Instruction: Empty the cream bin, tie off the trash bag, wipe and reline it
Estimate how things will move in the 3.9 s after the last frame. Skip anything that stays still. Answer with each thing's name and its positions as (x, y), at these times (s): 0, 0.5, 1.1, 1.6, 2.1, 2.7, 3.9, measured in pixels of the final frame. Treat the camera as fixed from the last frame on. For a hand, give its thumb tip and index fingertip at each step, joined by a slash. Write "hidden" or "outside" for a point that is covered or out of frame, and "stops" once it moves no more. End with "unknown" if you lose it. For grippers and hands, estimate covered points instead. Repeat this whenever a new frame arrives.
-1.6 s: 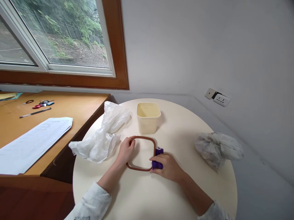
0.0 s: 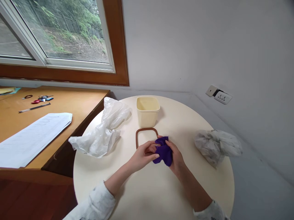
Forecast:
purple cloth: (163, 151) (156, 151) (151, 150) (146, 152) (149, 150) (151, 158) (156, 169)
left hand: (159, 153)/(160, 144) (149, 145)/(148, 147) (140, 139)/(137, 140) (138, 141)/(135, 141) (134, 139)/(131, 140) (148, 148)/(151, 148) (156, 157)/(153, 158)
right hand: (167, 140)/(160, 136) (168, 138)/(162, 137) (163, 144)/(164, 138) (157, 157)/(159, 159) (165, 154)/(161, 152) (171, 149)/(165, 148) (158, 151)/(157, 148)

